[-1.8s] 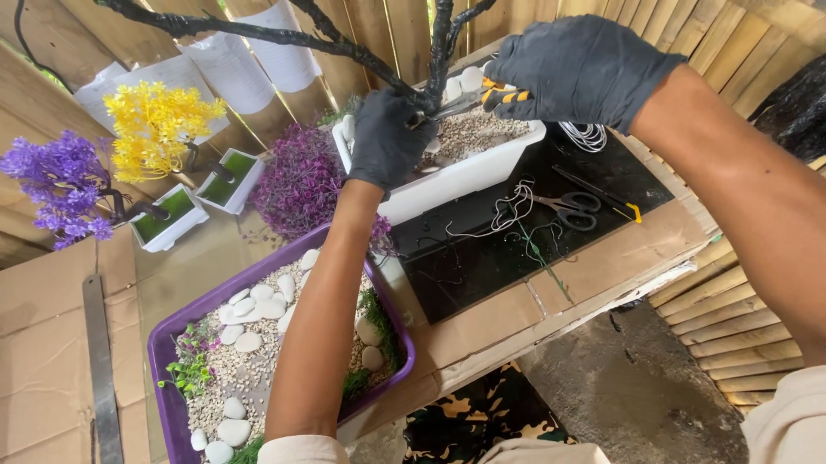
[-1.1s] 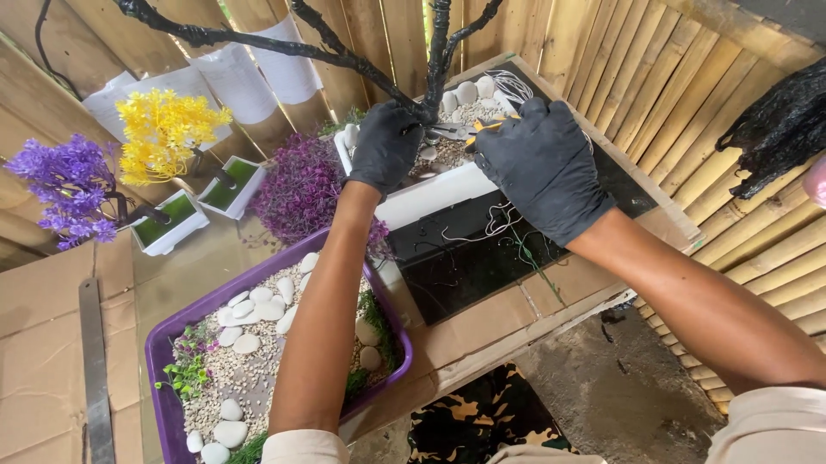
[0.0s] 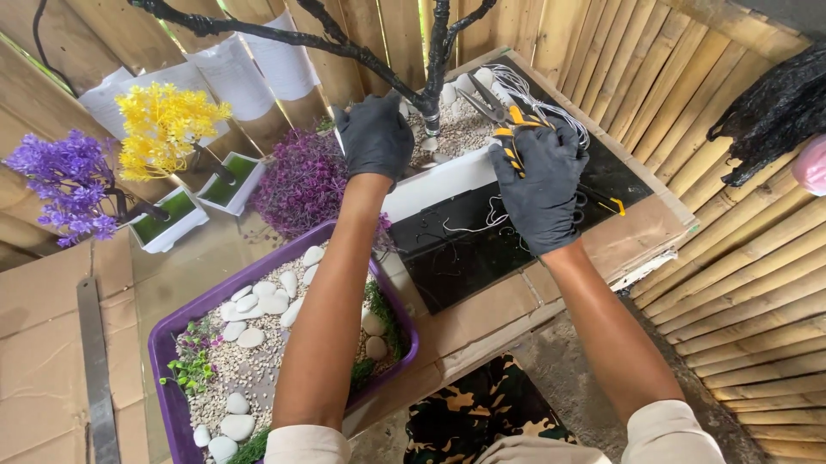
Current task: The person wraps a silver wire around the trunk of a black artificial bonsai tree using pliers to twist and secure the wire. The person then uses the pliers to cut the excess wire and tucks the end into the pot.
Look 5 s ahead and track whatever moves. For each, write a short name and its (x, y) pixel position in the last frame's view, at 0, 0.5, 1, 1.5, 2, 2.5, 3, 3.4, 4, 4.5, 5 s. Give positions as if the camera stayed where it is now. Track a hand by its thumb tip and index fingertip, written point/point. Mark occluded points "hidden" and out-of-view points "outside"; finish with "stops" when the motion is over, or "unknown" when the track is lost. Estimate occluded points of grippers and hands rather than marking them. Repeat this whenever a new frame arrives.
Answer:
yellow-handled pliers: (508, 120) (501, 104) (482, 116) (472, 129) (472, 130) (473, 129) (472, 129) (470, 129) (475, 128) (473, 131) (466, 136)
left hand: (394, 117)/(401, 104) (389, 119)/(391, 104) (412, 114)/(421, 107) (415, 111)/(412, 107) (417, 108)/(407, 116) (417, 107)/(406, 119) (415, 104)/(408, 114) (416, 105)/(408, 116) (416, 105)/(412, 116) (412, 105)/(409, 123) (413, 106)/(407, 124)
right hand: (494, 145)/(512, 146) (490, 134)/(506, 114) (482, 141)/(498, 131) (464, 154)/(476, 145) (464, 159)/(478, 145) (467, 158)/(477, 148) (468, 154)/(482, 150) (465, 151)/(474, 142) (473, 145)/(481, 144) (465, 155)/(481, 156) (454, 155)/(470, 162)

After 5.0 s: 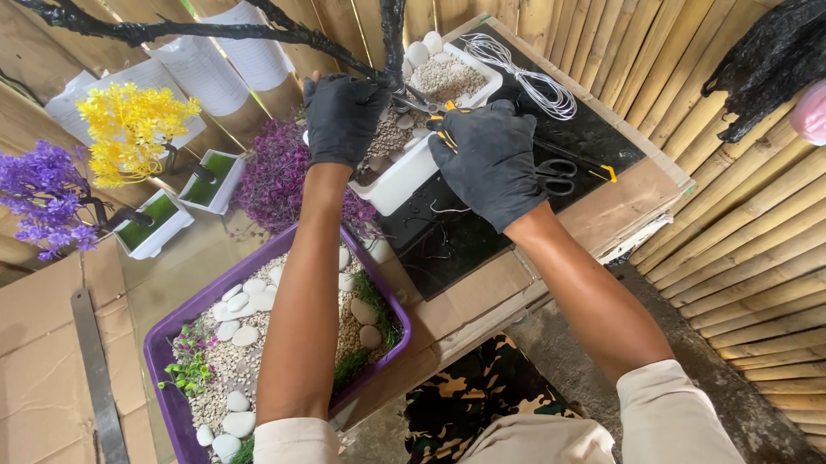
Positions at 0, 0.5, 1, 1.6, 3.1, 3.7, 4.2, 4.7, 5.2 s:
yellow-handled pliers: (441, 115) (446, 108) (448, 102) (451, 99) (454, 101) (456, 101) (454, 101) (455, 100) (456, 92)
right hand: (431, 136)/(448, 143) (442, 126)/(453, 122) (445, 122)/(464, 118) (451, 118)/(458, 109) (449, 119)/(466, 119) (484, 124)/(487, 96) (509, 94)/(500, 73) (511, 93)/(501, 72) (481, 106)/(480, 91)

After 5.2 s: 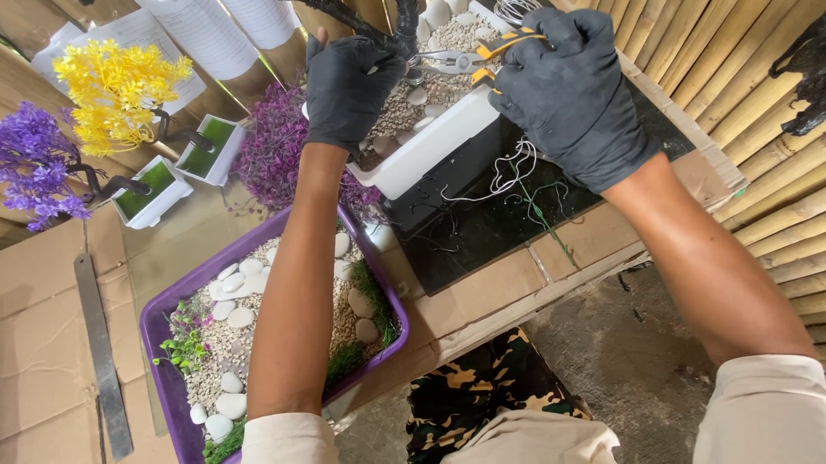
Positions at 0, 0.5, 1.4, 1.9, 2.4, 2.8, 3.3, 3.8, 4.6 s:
yellow-handled pliers: (480, 63) (479, 62) (459, 88) (459, 71) (442, 100) (440, 104) (464, 90) (465, 78) (448, 86)
left hand: (400, 56)/(400, 75) (400, 57)/(401, 68) (402, 60)/(401, 64) (402, 59)/(401, 60) (395, 58)/(397, 68) (395, 56)/(396, 75) (405, 66)/(397, 55) stops
right hand: (508, 82)/(508, 64) (484, 87)/(502, 93) (492, 99)/(496, 116) (501, 64)/(506, 91) (469, 125)/(466, 142) (456, 140)/(452, 155) (474, 121)/(484, 123) (477, 107)/(490, 107) (447, 116)/(493, 75)

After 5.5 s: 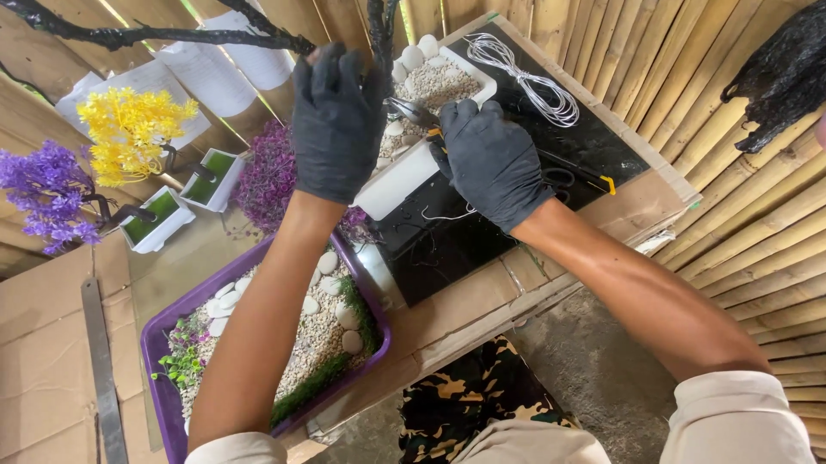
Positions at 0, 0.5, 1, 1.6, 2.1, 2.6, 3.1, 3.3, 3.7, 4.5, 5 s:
yellow-handled pliers: (431, 124) (439, 125) (444, 125) (439, 129) (434, 127) (450, 126) (432, 125) (427, 127) (426, 128) (426, 124) (441, 124)
left hand: (366, 73)/(361, 68) (378, 68)/(353, 93) (383, 85)/(362, 91) (389, 89)/(365, 89) (365, 83)/(363, 74) (347, 109)/(338, 99) (378, 113)/(377, 98) (381, 98)/(378, 88) (384, 95)/(374, 87) (383, 95)/(373, 88) (383, 100)/(376, 93)
right hand: (447, 135)/(459, 121) (436, 140)/(464, 115) (437, 138)/(466, 117) (433, 150)/(460, 121) (437, 153)/(458, 142) (445, 155)/(462, 141) (428, 153)/(440, 141) (422, 154)/(436, 144) (422, 156)/(434, 151) (428, 151)/(430, 139) (437, 151)/(446, 138)

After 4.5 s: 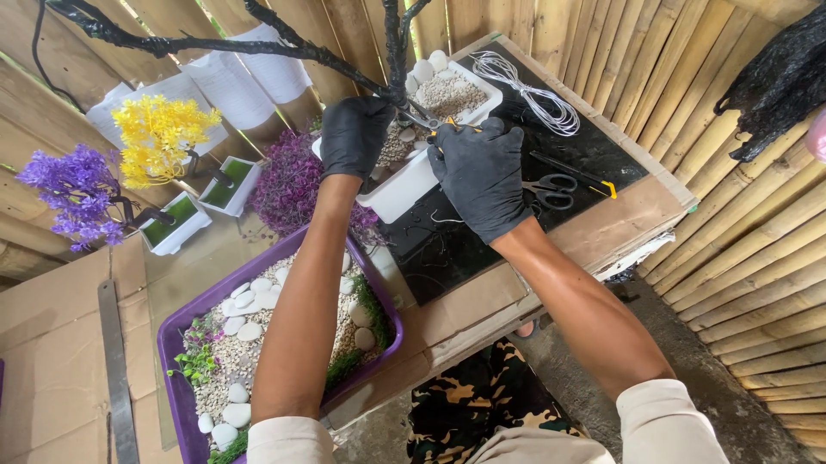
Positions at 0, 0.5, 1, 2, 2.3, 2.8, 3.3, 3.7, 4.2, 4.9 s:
yellow-handled pliers: (439, 126) (452, 127) (484, 113) (497, 92) (516, 89) (514, 109) (512, 126) (510, 138) stops
short silver wire piece: (447, 219) (447, 219) (447, 219) (447, 219) (447, 219) (447, 219) (447, 219) (447, 219) (447, 219) (473, 209)
left hand: (397, 101)/(388, 95) (397, 106)/(390, 101) (397, 118)/(393, 121) (406, 171)/(397, 140) (403, 172)/(408, 148) (396, 182)/(404, 147) (399, 180)/(406, 137) (404, 182)/(406, 137) (405, 193)/(407, 140) (443, 213)/(439, 198)
right hand: (440, 151)/(442, 140) (448, 152)/(457, 140) (478, 138)/(501, 130) (483, 99)/(506, 104) (504, 98)/(524, 104) (493, 155)/(497, 141) (491, 144)/(500, 141) (488, 177)/(494, 175) (487, 187)/(482, 178) (507, 170)/(506, 176)

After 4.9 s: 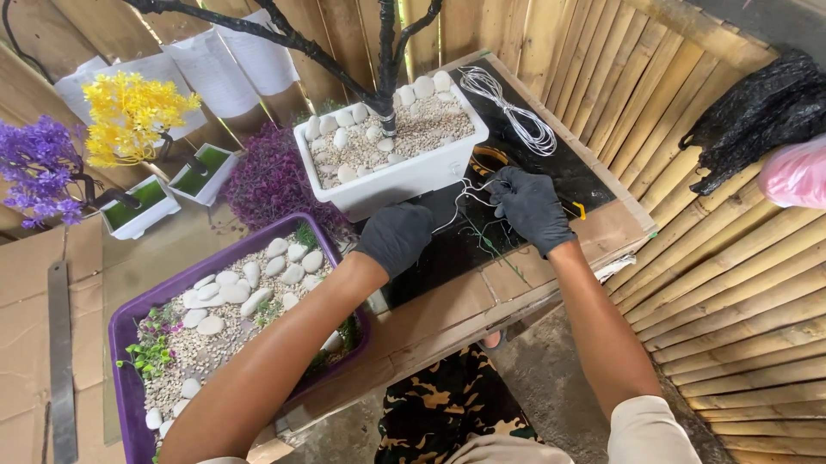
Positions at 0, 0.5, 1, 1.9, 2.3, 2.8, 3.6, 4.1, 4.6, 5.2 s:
short silver wire piece: (452, 219) (427, 212) (390, 257) (363, 208) (405, 187) (391, 106) (432, 86) (392, 85) (403, 81) (401, 88)
left hand: (422, 220)/(420, 206) (405, 224)/(393, 216) (351, 252)/(352, 263) (343, 241)/(350, 234) (385, 198)/(372, 202) (378, 125)/(378, 105) (391, 100)/(384, 92) (373, 94)/(374, 94) (376, 99)/(376, 83) (389, 105)/(384, 80)
right hand: (488, 185)/(486, 191) (489, 188)/(485, 179) (472, 242)/(467, 222) (472, 207)/(475, 196) (428, 196)/(417, 161) (411, 122)/(403, 110) (441, 90)/(439, 87) (408, 91)/(408, 86) (417, 85)/(415, 85) (416, 106)/(422, 87)

